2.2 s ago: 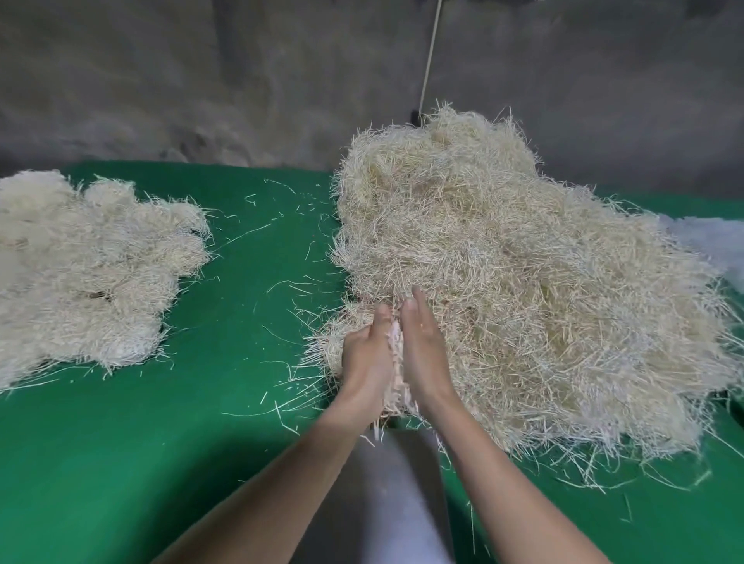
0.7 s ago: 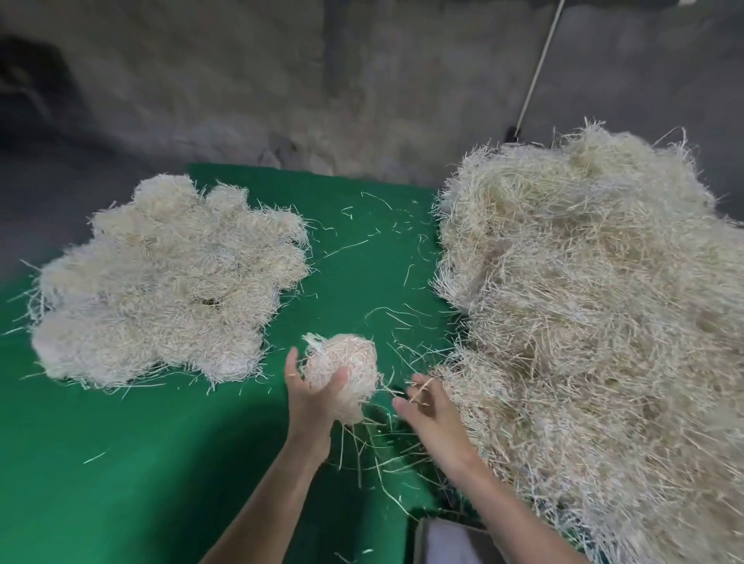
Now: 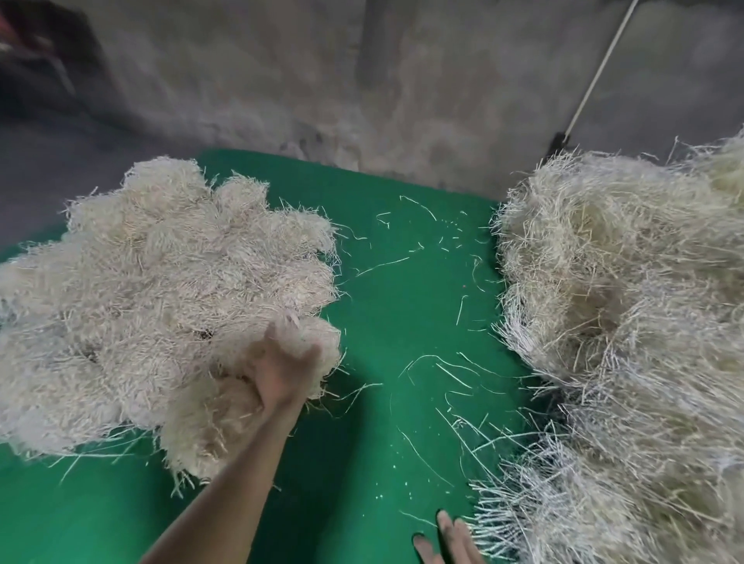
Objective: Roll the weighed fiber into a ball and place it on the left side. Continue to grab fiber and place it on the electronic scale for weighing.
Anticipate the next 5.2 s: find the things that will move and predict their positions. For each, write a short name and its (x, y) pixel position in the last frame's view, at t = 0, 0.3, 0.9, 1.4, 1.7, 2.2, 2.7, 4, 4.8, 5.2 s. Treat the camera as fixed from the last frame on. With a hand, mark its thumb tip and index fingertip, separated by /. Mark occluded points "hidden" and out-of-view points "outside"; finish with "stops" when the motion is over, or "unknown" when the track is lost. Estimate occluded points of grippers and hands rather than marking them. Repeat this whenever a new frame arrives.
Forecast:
ball of pale fiber: (305, 390) (282, 360) stops

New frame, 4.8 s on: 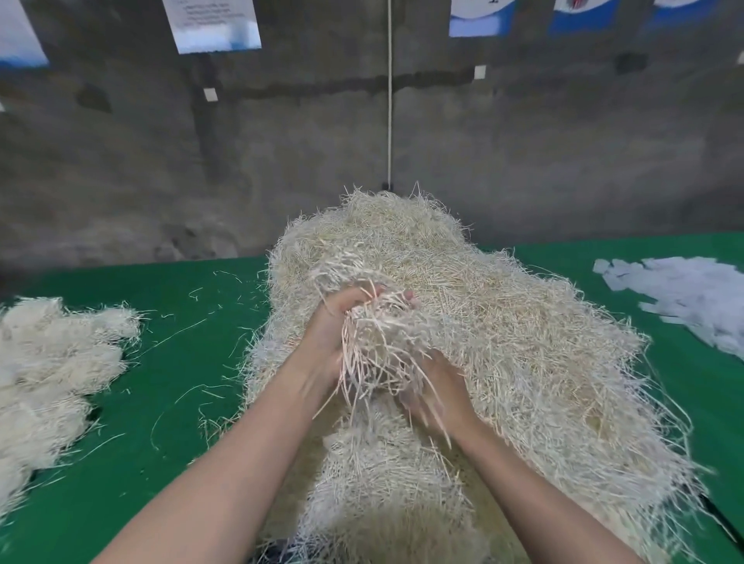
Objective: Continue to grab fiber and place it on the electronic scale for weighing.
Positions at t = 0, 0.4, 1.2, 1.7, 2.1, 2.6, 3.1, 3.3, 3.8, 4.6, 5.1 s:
loose clump of pale fiber: (372, 328) (336, 320) (293, 312) (337, 355) (320, 373) (224, 349) (147, 361) (183, 387) (192, 527) outside outside
left hand: (382, 295)/(384, 291) (330, 280)/(335, 272) (318, 289)/(311, 312) (361, 385)/(361, 377) (321, 372)/(329, 376) (234, 338)/(235, 321) (144, 352)/(158, 336) (162, 397)/(166, 405) (144, 559)/outside outside outside
right hand: (407, 383)/(403, 342) (400, 380)/(417, 311) (328, 399)/(351, 275) (349, 334)/(336, 323) (312, 355)/(338, 324) (428, 420)/(428, 403) (200, 521)/(242, 356) (224, 473)/(222, 466) (133, 517)/(131, 511) outside/(315, 555) outside

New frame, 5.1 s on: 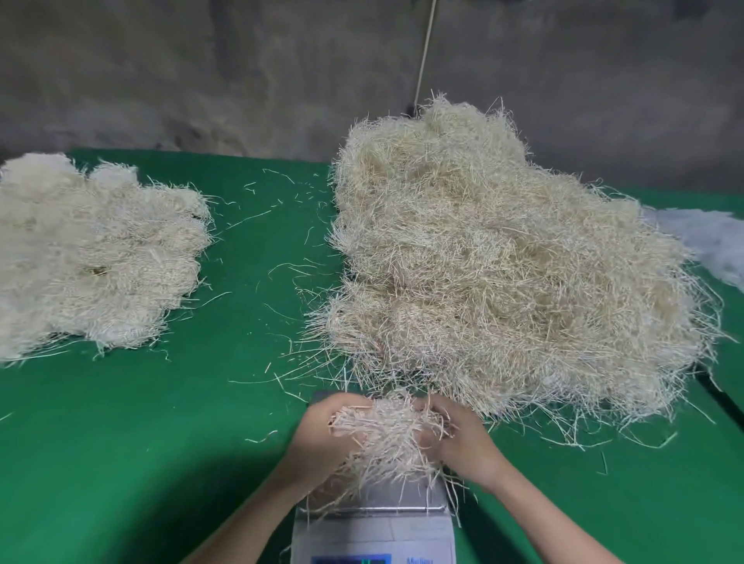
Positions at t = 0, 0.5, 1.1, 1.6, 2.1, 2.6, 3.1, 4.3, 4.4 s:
loose clump of pale fiber: (386, 440) (368, 444) (362, 421) stops
left hand: (359, 433)/(373, 401) (343, 409)/(354, 400) (304, 381)/(307, 365) (307, 380)/(315, 372) (315, 373)/(323, 369) (418, 315)/(423, 313) (499, 266)/(511, 259) (520, 193)/(524, 189) (503, 190)/(502, 188)
right hand: (411, 437)/(406, 406) (399, 433)/(404, 398) (430, 403)/(426, 371) (445, 393)/(435, 378) (448, 391)/(436, 380) (522, 337)/(519, 320) (565, 240)/(574, 221) (520, 268)/(517, 243) (540, 281)/(536, 264)

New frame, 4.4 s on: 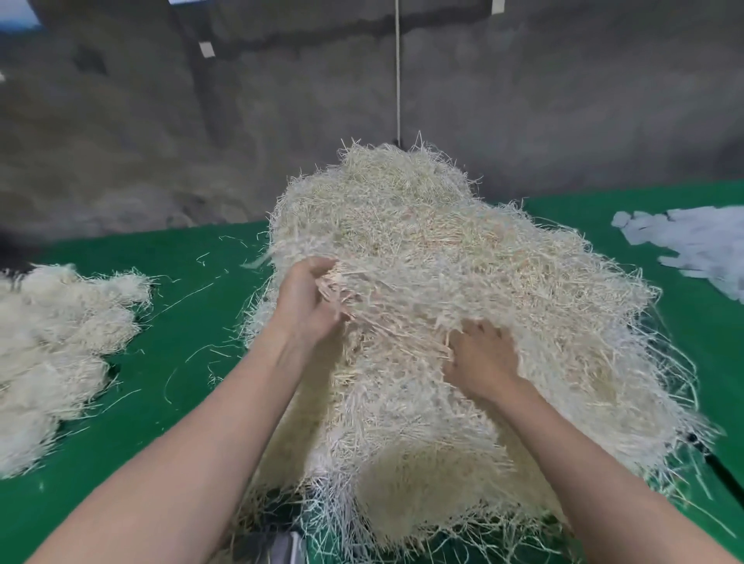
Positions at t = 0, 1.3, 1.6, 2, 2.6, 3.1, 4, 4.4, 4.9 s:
small tuft of pale fiber: (355, 293) (308, 299) (352, 325) (352, 320) (301, 297) (348, 297) (292, 301) (197, 317) (159, 421)
left hand: (342, 268)/(345, 264) (312, 279)/(310, 271) (338, 361)/(354, 285) (349, 314)/(346, 322) (311, 257)/(300, 270) (366, 325)/(326, 322) (323, 313)/(307, 323) (206, 332)/(183, 343) (57, 384)/(75, 373)
right hand: (444, 359)/(445, 334) (337, 328)/(356, 205) (368, 344)/(350, 324) (404, 347)/(415, 324) (401, 353)/(395, 288) (356, 343)/(348, 349) (333, 288)/(334, 230) (139, 295)/(197, 258) (150, 429)/(217, 373)

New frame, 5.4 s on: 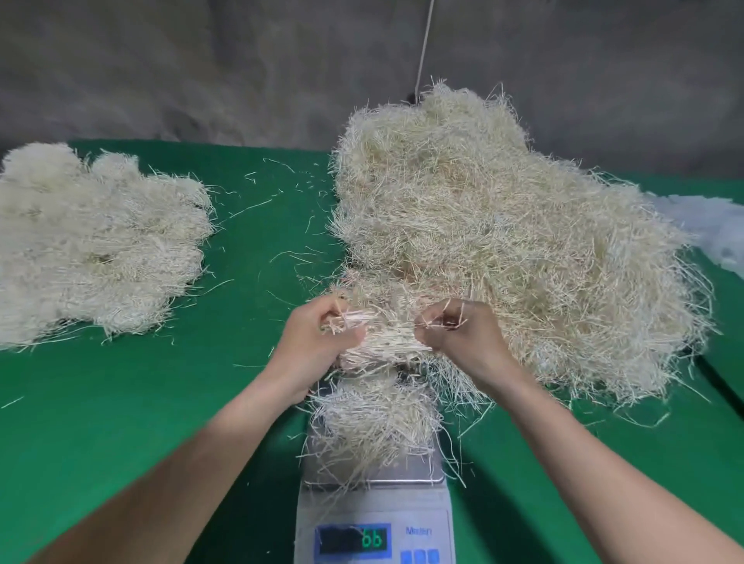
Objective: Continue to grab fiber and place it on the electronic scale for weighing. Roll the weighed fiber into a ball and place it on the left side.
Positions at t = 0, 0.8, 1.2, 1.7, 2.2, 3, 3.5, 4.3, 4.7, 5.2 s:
small tuft of pale fiber: (384, 337) (372, 387) (373, 397) hidden hidden hidden hidden hidden hidden hidden
small tuft of pale fiber: hidden hidden hidden hidden hidden hidden hidden hidden (555, 201) (499, 206)
left hand: (367, 330)/(362, 311) (359, 381)/(354, 356) (353, 404)/(362, 389) (300, 353)/(310, 338) (302, 350)/(311, 336) (314, 349)/(325, 341) (368, 314)/(382, 310) (520, 248)/(517, 227) (557, 227)/(559, 219) (503, 182)/(496, 178)
right hand: (414, 335)/(418, 326) (404, 381)/(385, 377) (404, 390)/(382, 380) (427, 369)/(410, 330) (444, 344)/(426, 319) (448, 349)/(425, 331) (467, 340)/(449, 324) (550, 242)/(555, 244) (565, 199)/(576, 166) (549, 276)/(544, 253)

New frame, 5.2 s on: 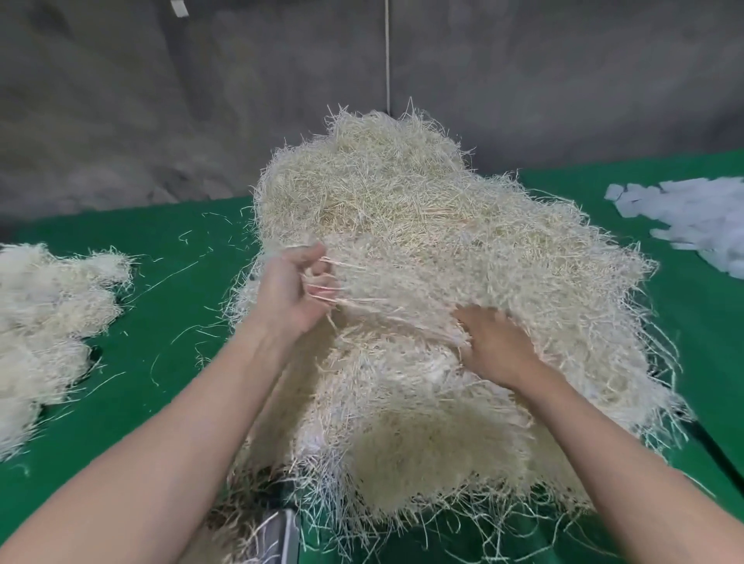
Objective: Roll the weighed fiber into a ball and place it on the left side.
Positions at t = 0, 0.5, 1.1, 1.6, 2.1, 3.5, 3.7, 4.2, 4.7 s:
small tuft of pale fiber: (331, 285) (315, 287) (326, 323) (185, 281) (187, 304) (157, 292) (130, 292) (49, 376) (59, 508)
left hand: (330, 254)/(320, 250) (325, 258)/(321, 254) (334, 307)/(341, 319) (182, 248)/(175, 257) (196, 237)/(207, 258) (161, 256)/(130, 282) (149, 248)/(121, 264) outside/(45, 402) (43, 499)/(37, 472)
right hand: (454, 346)/(449, 313) (287, 361)/(294, 266) (376, 331)/(380, 354) (416, 330)/(429, 355) (290, 370)/(297, 366) (379, 329)/(375, 310) (291, 311)/(294, 257) (71, 374)/(86, 335) (84, 506)/(82, 481)

